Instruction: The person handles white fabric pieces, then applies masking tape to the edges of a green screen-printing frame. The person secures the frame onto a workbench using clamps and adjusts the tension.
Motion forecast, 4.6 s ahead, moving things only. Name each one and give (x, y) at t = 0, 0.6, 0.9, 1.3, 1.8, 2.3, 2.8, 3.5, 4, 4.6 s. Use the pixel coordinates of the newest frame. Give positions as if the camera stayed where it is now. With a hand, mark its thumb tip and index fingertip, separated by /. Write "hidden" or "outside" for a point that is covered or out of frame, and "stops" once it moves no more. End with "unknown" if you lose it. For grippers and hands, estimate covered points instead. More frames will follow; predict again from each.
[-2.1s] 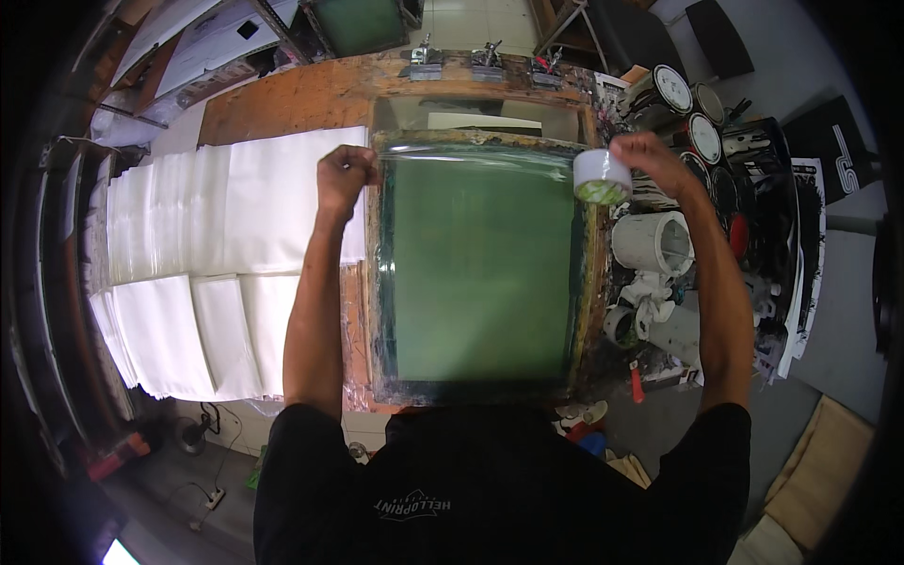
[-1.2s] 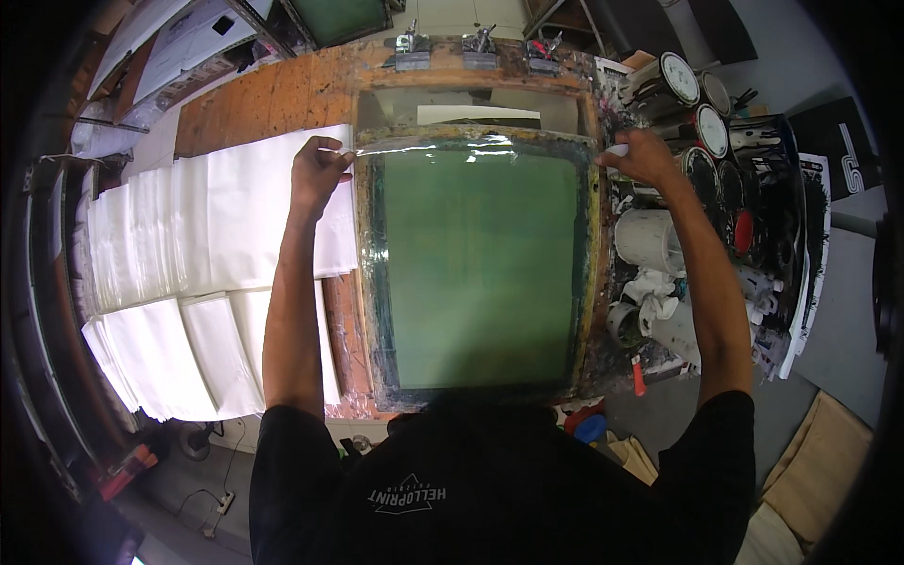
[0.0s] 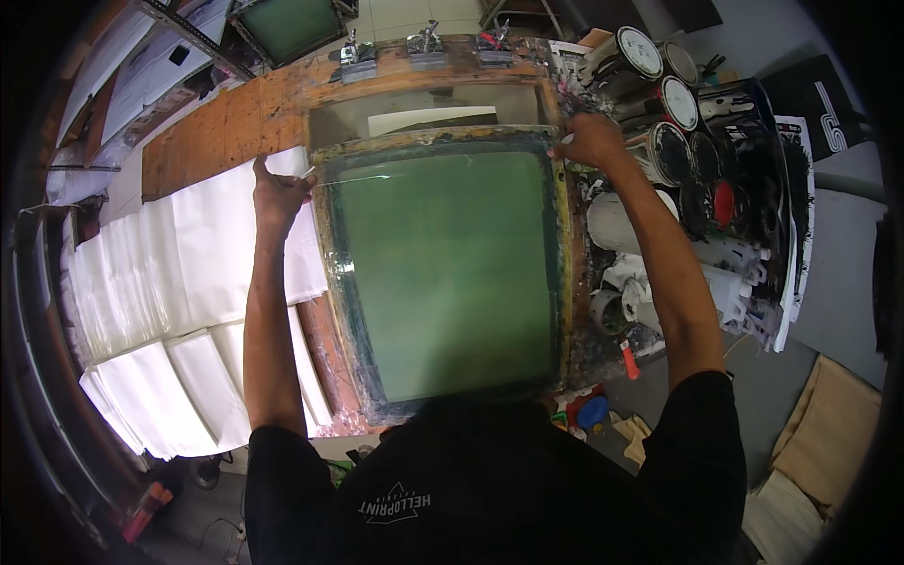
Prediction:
roll of clear tape: (569, 140) hidden hidden hidden (562, 143) (559, 140) (573, 154) (572, 153) (574, 158) (534, 259)
red-handled scraper: (629, 359) (629, 359) (629, 359) (629, 359) (629, 359) (627, 376) (551, 207) (548, 163) (553, 226) (598, 395)
left hand: (314, 180)/(265, 157) (504, 172)/(467, 135) (345, 163)/(300, 156) (541, 162)/(552, 127) (534, 147)/(540, 133) (528, 140)/(531, 131) (549, 140)/(552, 129) (544, 138)/(552, 131) (555, 131)/(562, 120) (499, 248)/(504, 209)
right hand: (555, 158)/(567, 141) (555, 156)/(567, 137) (552, 156)/(563, 138) (552, 151)/(565, 116) (586, 377)/(596, 373) (617, 390)/(623, 384) (547, 235)/(558, 221) (541, 196)/(556, 181) (547, 252)/(556, 240) (588, 412)/(584, 409)

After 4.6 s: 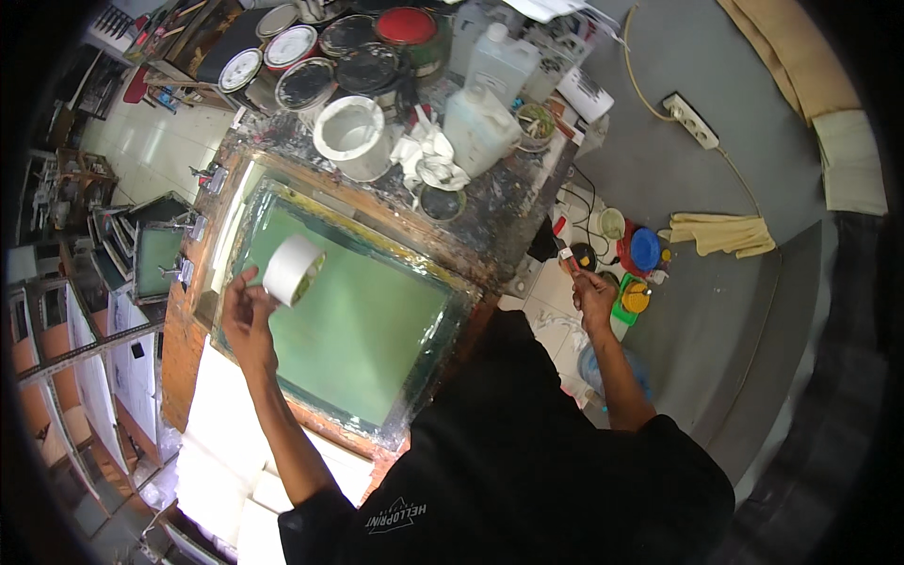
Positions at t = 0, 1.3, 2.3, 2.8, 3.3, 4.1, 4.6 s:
green screen-printing frame: (346, 311) (346, 311) (346, 311) (346, 311) (339, 312) (339, 313) (171, 419)
roll of clear tape: (294, 270) (524, 247) (531, 194) stops
left hand: (268, 293)/(254, 270) (502, 254)/(485, 225) (265, 277)/(236, 276) (235, 327)/(219, 342) (227, 340)/(219, 340) (305, 398)/(317, 397) (202, 492)/(193, 443)
right hand: (576, 275)/(572, 275) (536, 266)/(529, 242) (263, 282)/(247, 245) (272, 209)/(277, 167) (288, 179)/(283, 151) (326, 213)/(353, 198) (222, 112)/(237, 105)

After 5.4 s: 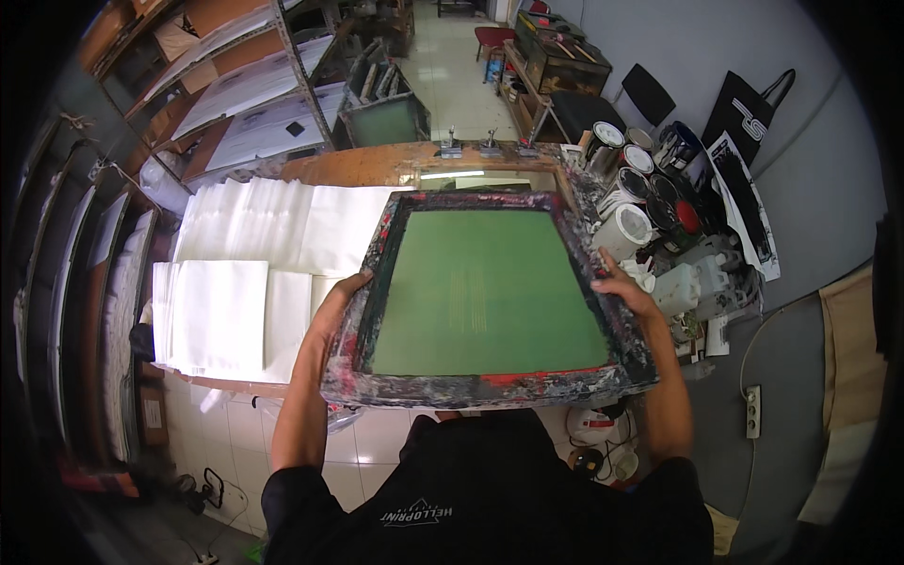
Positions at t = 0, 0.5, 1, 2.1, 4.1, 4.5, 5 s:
green screen-printing frame: (483, 290) (494, 263) (499, 244) (497, 237) stops
left hand: (370, 267)/(387, 277) (425, 266)/(414, 261) (436, 259)/(413, 248) (434, 278)/(414, 267) (443, 280)/(421, 266) stops
right hand: (596, 281)/(599, 249) (566, 256)/(585, 243) (569, 242)/(579, 234) (573, 273)/(584, 254) stops

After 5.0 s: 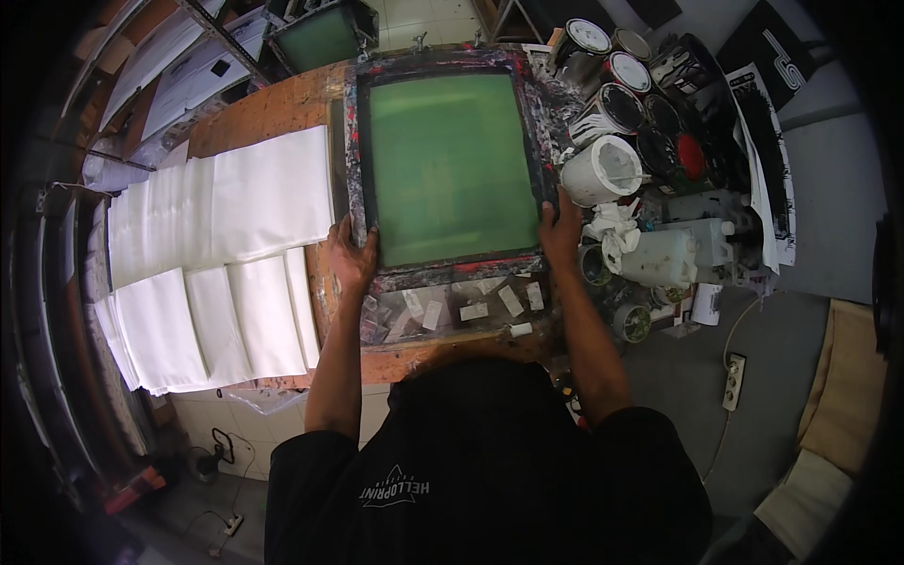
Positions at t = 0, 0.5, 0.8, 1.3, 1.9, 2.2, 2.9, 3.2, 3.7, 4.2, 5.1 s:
right hand: (547, 206)/(561, 187) (550, 206)/(562, 187) (550, 207)/(563, 188) (548, 206)/(563, 187) (545, 213)/(561, 189) (544, 213)/(562, 190) (488, 59)/(491, 44) (488, 56)/(486, 49) (482, 59)/(480, 52) (489, 56)/(479, 48) (432, 75)/(429, 63)

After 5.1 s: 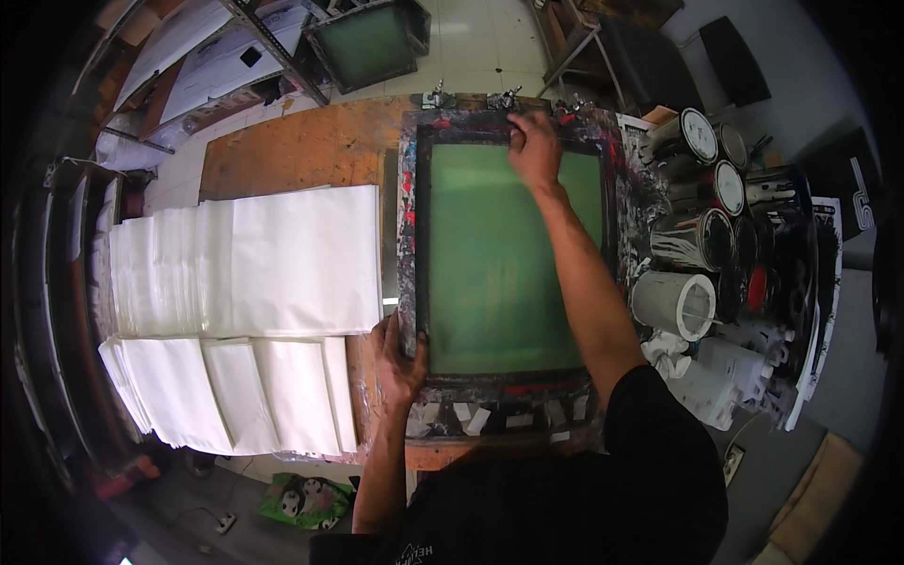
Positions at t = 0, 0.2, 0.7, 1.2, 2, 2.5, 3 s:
green screen-printing frame: (511, 254) (509, 255) (508, 256) (495, 254) (488, 252) (486, 250) (511, 301)
left hand: (419, 337)/(398, 310) (419, 340)/(396, 316) (421, 347)/(394, 324) (413, 349)/(387, 327) (405, 352)/(373, 331) (405, 347)/(374, 329) (386, 383)/(366, 359)
right hand: (509, 133)/(508, 116) (471, 163)/(465, 146) (486, 169)/(481, 147) (566, 177)/(570, 155) (560, 181)/(591, 158) (604, 187)/(635, 173) (604, 236)/(629, 220)

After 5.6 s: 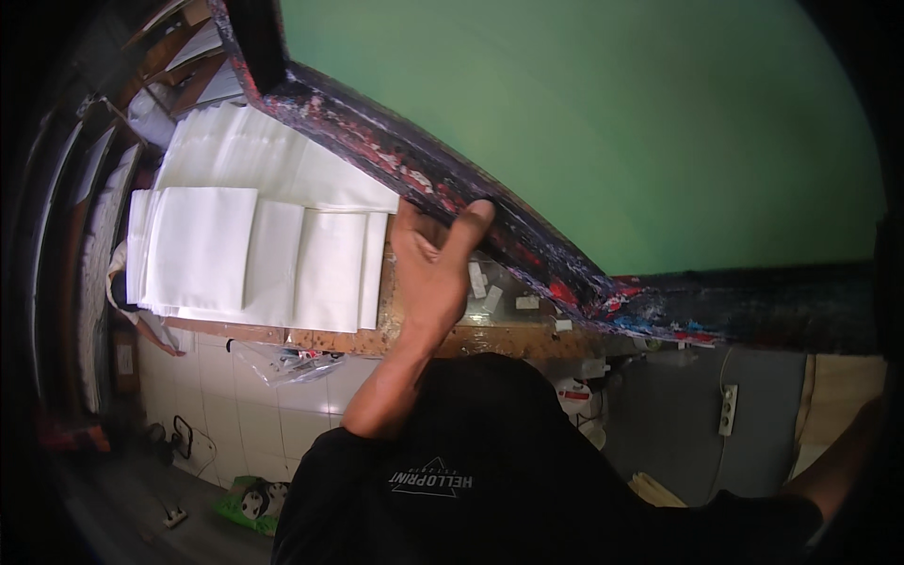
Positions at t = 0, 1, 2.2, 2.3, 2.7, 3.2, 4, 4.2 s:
green screen-printing frame: (593, 134) (607, 163) (625, 165) (623, 160) (645, 160) (544, 237) (511, 211) (512, 202)
left hand: (477, 206)/(456, 180) (499, 240)/(493, 218) (546, 245)/(513, 209) (542, 242)/(505, 206) (473, 182)/(449, 171) (480, 149)/(475, 132) (498, 131)/(501, 120) (499, 127)/(501, 114)

